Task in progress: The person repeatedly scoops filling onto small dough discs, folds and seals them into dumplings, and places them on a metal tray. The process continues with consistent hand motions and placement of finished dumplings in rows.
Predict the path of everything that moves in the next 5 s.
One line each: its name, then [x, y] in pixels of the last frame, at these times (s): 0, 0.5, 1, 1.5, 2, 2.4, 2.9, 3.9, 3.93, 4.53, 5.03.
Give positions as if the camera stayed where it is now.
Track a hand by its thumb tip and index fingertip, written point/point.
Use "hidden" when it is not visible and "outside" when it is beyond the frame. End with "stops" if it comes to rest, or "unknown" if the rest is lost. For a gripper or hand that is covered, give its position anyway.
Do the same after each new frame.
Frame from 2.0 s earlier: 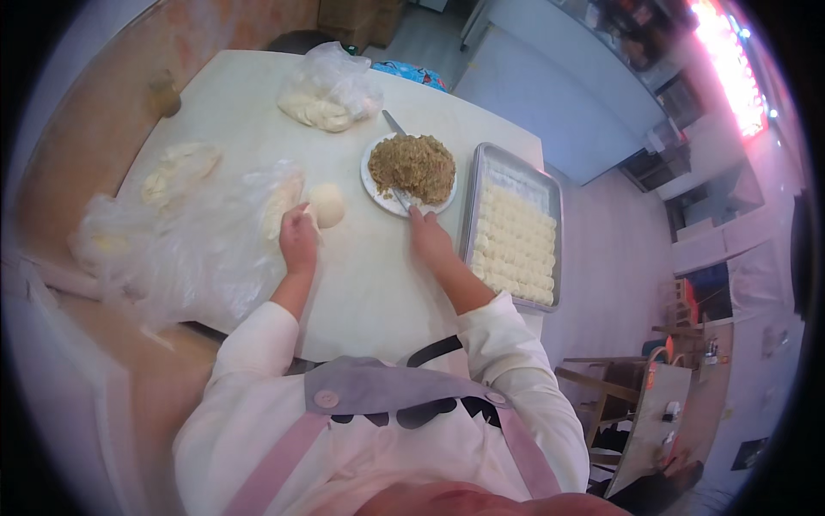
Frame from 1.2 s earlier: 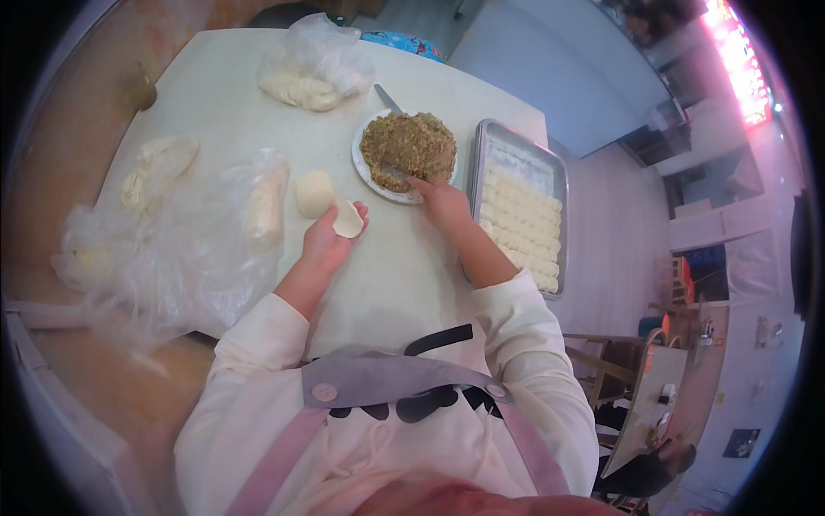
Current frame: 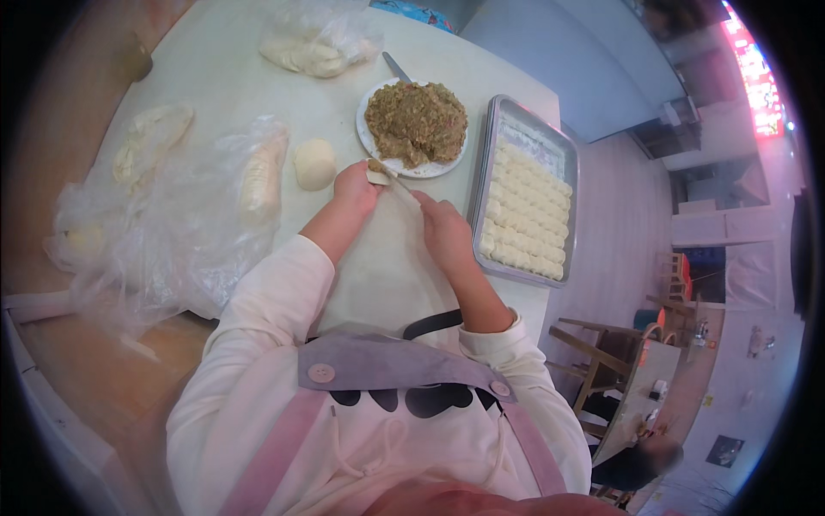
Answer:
dough disc / dumpling: [378, 173] [370, 175] [385, 174] [425, 205] [464, 242] [461, 283] [444, 306] [447, 232] [444, 230] [462, 267] [459, 268]
left hand: [363, 163]/[374, 159] [353, 157]/[370, 156] [372, 156]/[390, 154] [414, 191]/[433, 186] [473, 265]/[481, 248] [452, 257]/[488, 249] [440, 281]/[482, 261] [427, 227]/[421, 229] [428, 222]/[422, 225] [449, 271]/[431, 292] [465, 304]/[472, 254]
right hand: [425, 211]/[416, 194] [421, 199]/[414, 186] [414, 188]/[413, 168] [438, 196]/[442, 189] [467, 253]/[474, 237] [475, 300]/[466, 239] [475, 275]/[413, 251] [479, 219]/[451, 212] [477, 222]/[449, 214] [470, 278]/[464, 266] [477, 287]/[482, 262]

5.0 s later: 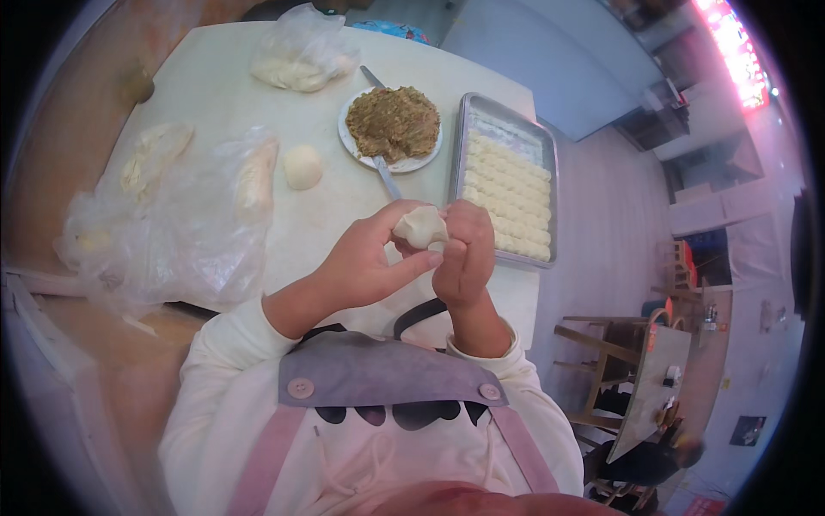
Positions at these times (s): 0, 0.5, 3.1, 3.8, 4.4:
dough disc / dumpling: [421, 227] [425, 195] hidden hidden hidden
dough disc / dumpling: hidden hidden hidden [299, 158] [296, 182]
left hand: [433, 261]/[435, 216] [371, 245]/[362, 238] [351, 335]/[341, 336] [322, 183]/[316, 171] [286, 179]/[288, 175]
right hand: [438, 239]/[441, 218] [443, 182]/[440, 185] unknown

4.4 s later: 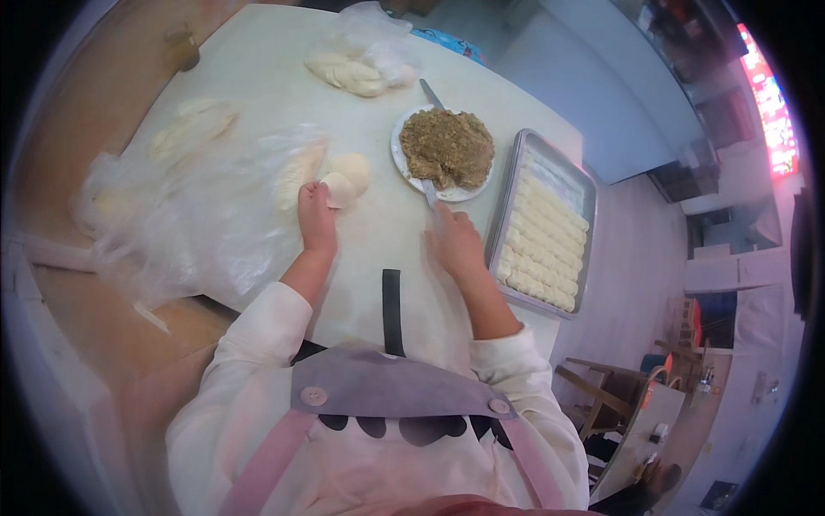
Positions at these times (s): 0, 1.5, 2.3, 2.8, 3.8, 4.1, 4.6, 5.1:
dough disc / dumpling: [336, 190] [410, 189] [448, 306] [425, 392] [403, 380] [417, 321] [447, 259] [442, 262]
left hand: [327, 186]/[328, 181] [398, 168]/[414, 171] [460, 318]/[467, 283] [442, 423]/[474, 391] [394, 363]/[443, 347] [398, 331]/[455, 285] [435, 270]/[420, 253] [430, 264]/[426, 278]
right hand: [437, 229]/[440, 207] [443, 217]/[444, 201] [468, 301]/[477, 290] [450, 405]/[452, 375] [426, 373]/[366, 337] [428, 331]/[387, 275] [478, 240]/[455, 232] [467, 272]/[441, 259]

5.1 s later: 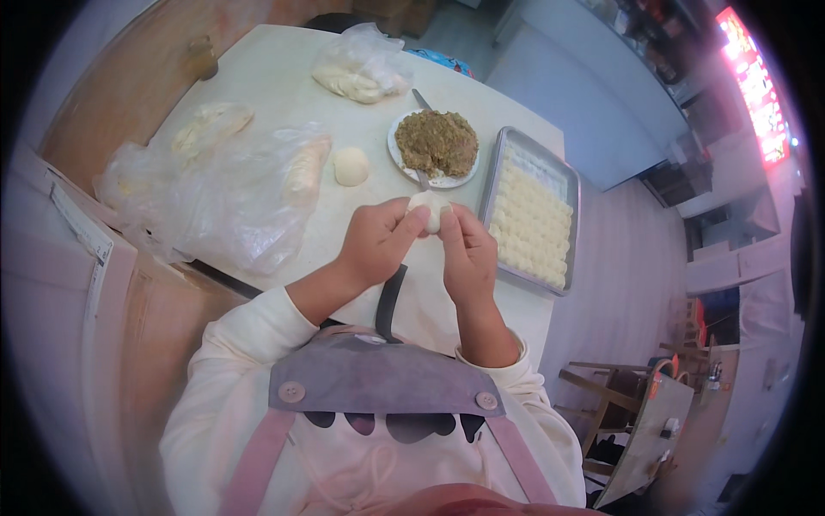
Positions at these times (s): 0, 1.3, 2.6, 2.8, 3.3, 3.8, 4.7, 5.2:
flat metal filling spatula: [424, 183] [424, 183] [424, 183] [425, 177] [428, 160] [407, 176] hidden hidden
dough disc / dumpling: [429, 210] [445, 206] [503, 166] hidden hidden hidden hidden hidden
dough disc / dumpling: hidden hidden [339, 181] [356, 179] [392, 192] [397, 183] [419, 176] [430, 213]
left hand: [418, 206]/[417, 225] [451, 230]/[452, 188] [336, 180]/[336, 175] [344, 169]/[356, 167] [381, 175]/[392, 180] [385, 169]/[394, 171] [410, 165]/[424, 166] [444, 209]/[446, 193]
right hand: [450, 211]/[429, 208] [456, 198]/[453, 196] [497, 162]/[502, 158] [433, 204]/[433, 189] [433, 186]/[426, 174] [425, 211]/[418, 194] [423, 190]/[425, 180] [449, 206]/[453, 191]

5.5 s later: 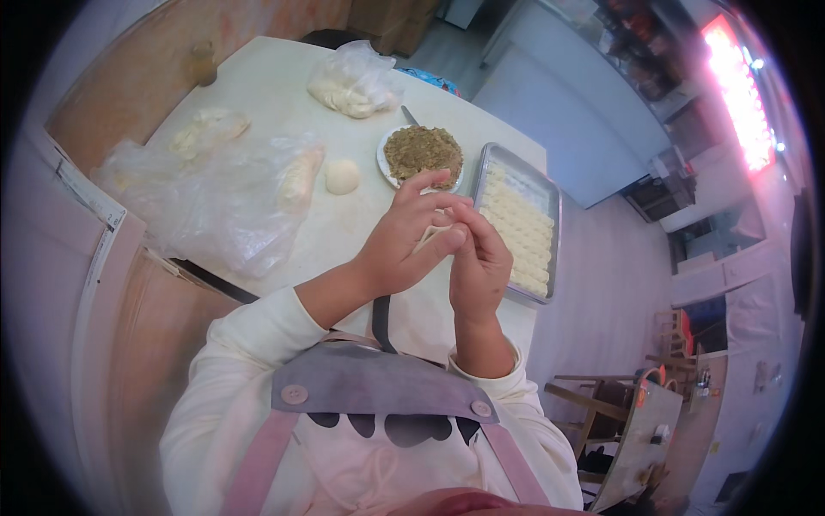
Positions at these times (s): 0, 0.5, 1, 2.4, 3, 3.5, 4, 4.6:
dough disc / dumpling: [434, 233] [443, 255] [429, 262] [439, 234] [445, 226] [436, 209] [510, 187] [495, 183]
left hand: [459, 237]/[466, 223] [438, 234]/[466, 234] [423, 234]/[457, 237] [426, 225]/[419, 258] [448, 253]/[449, 218] [417, 235]/[405, 211] [346, 199]/[340, 191] [330, 190]/[328, 189]
right hand: [451, 232]/[452, 205] [438, 255]/[424, 211] [447, 230]/[401, 219] [446, 240]/[443, 244] [451, 238]/[456, 225] [452, 202]/[449, 205] [514, 180]/[515, 186] [492, 179]/[495, 172]

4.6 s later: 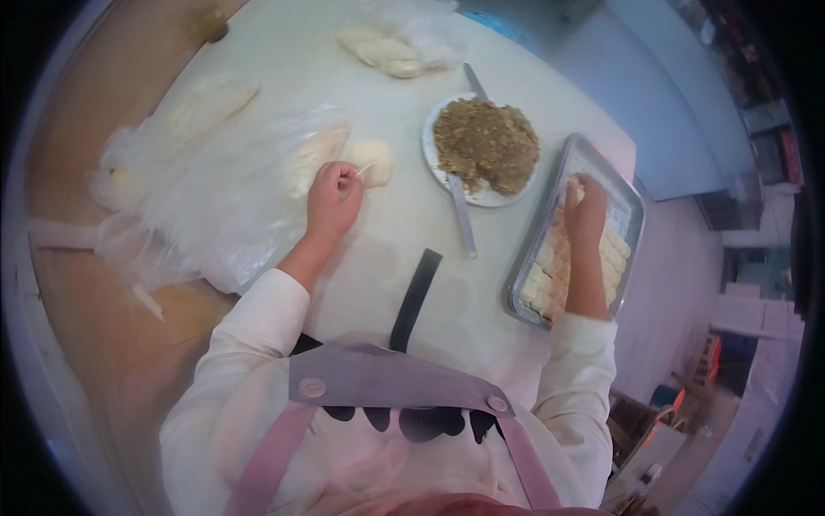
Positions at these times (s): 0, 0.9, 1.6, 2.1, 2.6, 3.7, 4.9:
flat metal filling spatula: [462, 215] [470, 207] [457, 202] hidden hidden hidden [439, 337]
dough disc / dumpling: [360, 173] [444, 198] [425, 187] [453, 209] [449, 290] [440, 393] [459, 288]
left hand: [356, 178]/[354, 176] [433, 176]/[447, 176] [416, 171]/[428, 169] [439, 187]/[462, 187] [458, 294]/[469, 264] [442, 382]/[488, 379] [435, 272]/[427, 285]
right hand: [572, 184]/[577, 174] [484, 229]/[479, 208] [474, 236]/[468, 214] [454, 232]/[462, 226] [473, 288]/[486, 274] [470, 377]/[406, 333] [495, 298]/[462, 275]

